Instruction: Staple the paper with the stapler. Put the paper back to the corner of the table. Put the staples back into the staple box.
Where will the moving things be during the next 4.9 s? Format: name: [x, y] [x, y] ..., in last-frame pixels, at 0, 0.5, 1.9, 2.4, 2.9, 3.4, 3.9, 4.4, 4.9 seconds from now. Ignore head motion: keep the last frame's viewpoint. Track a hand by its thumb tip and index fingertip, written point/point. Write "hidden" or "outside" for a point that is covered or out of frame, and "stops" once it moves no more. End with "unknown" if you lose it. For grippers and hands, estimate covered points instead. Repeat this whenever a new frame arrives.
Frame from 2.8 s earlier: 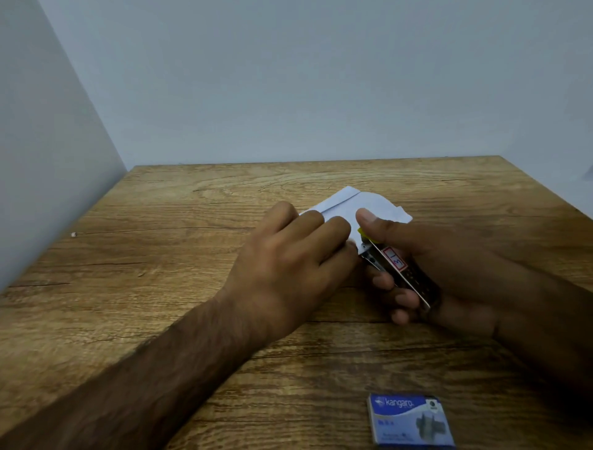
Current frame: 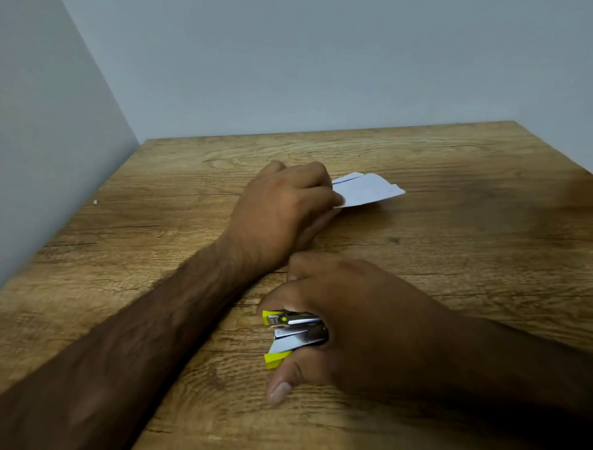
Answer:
white folded paper: [359, 190] [351, 196] [493, 136] [501, 124] [490, 132] [502, 142] stops
metal stapler with yellow tips: [304, 334] [313, 339] [313, 339] [313, 339] [313, 339] [313, 339] [316, 330] [279, 340] hidden
blue staple box: [400, 352] [400, 352] [400, 352] [400, 352] [400, 352] [400, 352] [400, 352] [400, 352] [413, 348]
small strip of staples: hidden hidden hidden hidden outside outside outside outside [577, 350]
left hand: [336, 203]/[336, 202] [331, 213]/[325, 215] [476, 160]/[465, 167] [491, 151]/[478, 151] [421, 174]/[411, 148] [326, 284]/[328, 259] [327, 352]/[321, 317] [306, 366]/[310, 306] [402, 368]/[385, 323]
right hand: [277, 374]/[315, 320] [342, 202]/[343, 187] [504, 158]/[496, 144] [509, 150]/[503, 141] [493, 162]/[481, 134] [466, 251]/[447, 236] outside/[529, 311] [591, 404]/[515, 337] [480, 381]/[439, 323]

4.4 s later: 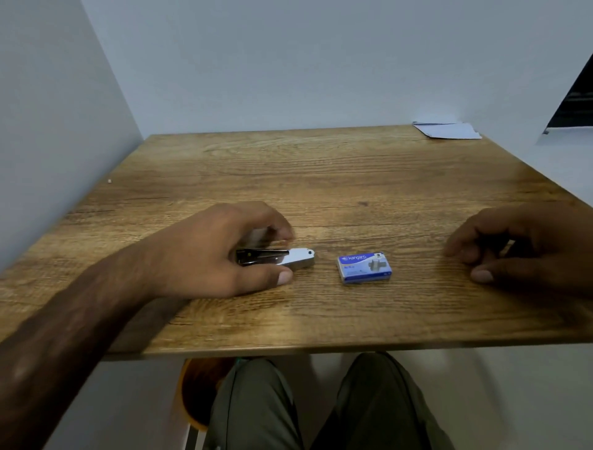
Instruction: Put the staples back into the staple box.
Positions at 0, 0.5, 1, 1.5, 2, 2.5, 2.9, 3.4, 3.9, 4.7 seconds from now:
metal stapler with yellow tips: [273, 258] hidden hidden hidden hidden [242, 252] stops
blue staple box: [364, 267] [373, 263] [379, 254] [405, 249] [405, 250] [393, 251] [380, 252] [385, 252] [398, 250] [390, 250]
small strip of staples: [507, 247] [484, 256] [464, 265] [444, 273] [446, 272] [411, 256] [366, 250] [369, 258] hidden hidden
left hand: [294, 272]/[296, 239] [365, 275]/[354, 252] [378, 267]/[363, 248] [375, 267]/[361, 250] [375, 267]/[362, 249] [372, 266]/[358, 249] [371, 264]/[360, 248] [375, 263]/[362, 245] [380, 262]/[373, 241] [387, 259]/[382, 214]
right hand: [487, 281]/[445, 253] [417, 276]/[390, 242] [394, 266]/[382, 243] [435, 257]/[423, 233] [463, 286]/[434, 259] [420, 269]/[409, 255] [357, 258]/[375, 255] [371, 249]/[377, 247] [405, 258]/[399, 242] [386, 268]/[374, 239]

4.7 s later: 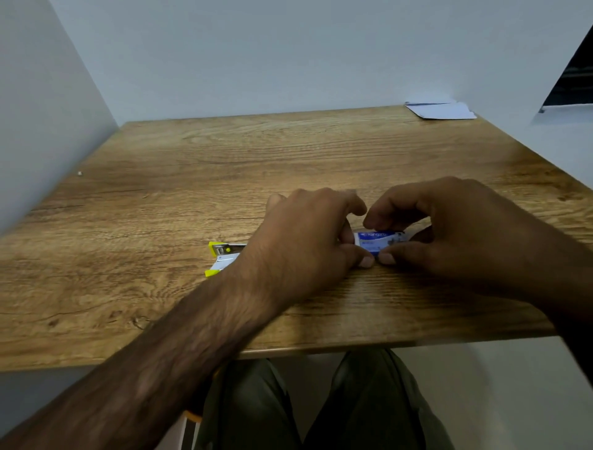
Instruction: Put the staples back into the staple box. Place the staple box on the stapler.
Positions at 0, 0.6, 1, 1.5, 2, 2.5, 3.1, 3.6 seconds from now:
metal stapler with yellow tips: [227, 258] [227, 258] [227, 258] [230, 265] [245, 248] [282, 167] [287, 122] [286, 116]
blue staple box: [380, 242] [374, 246] [330, 239] [244, 251] [253, 239] [289, 159] [288, 116] [288, 111]
left hand: [376, 252]/[371, 203] [348, 249]/[354, 209] [234, 253]/[229, 215] [221, 288]/[223, 228] [246, 259]/[244, 231] [283, 171]/[282, 155] [282, 122]/[281, 113] [287, 122]/[278, 92]
right hand: [376, 261]/[363, 230] [370, 265]/[351, 239] [334, 260]/[313, 235] [244, 268]/[219, 243] [275, 256]/[259, 230] [303, 173]/[293, 159] [304, 124]/[291, 113] [302, 121]/[292, 103]

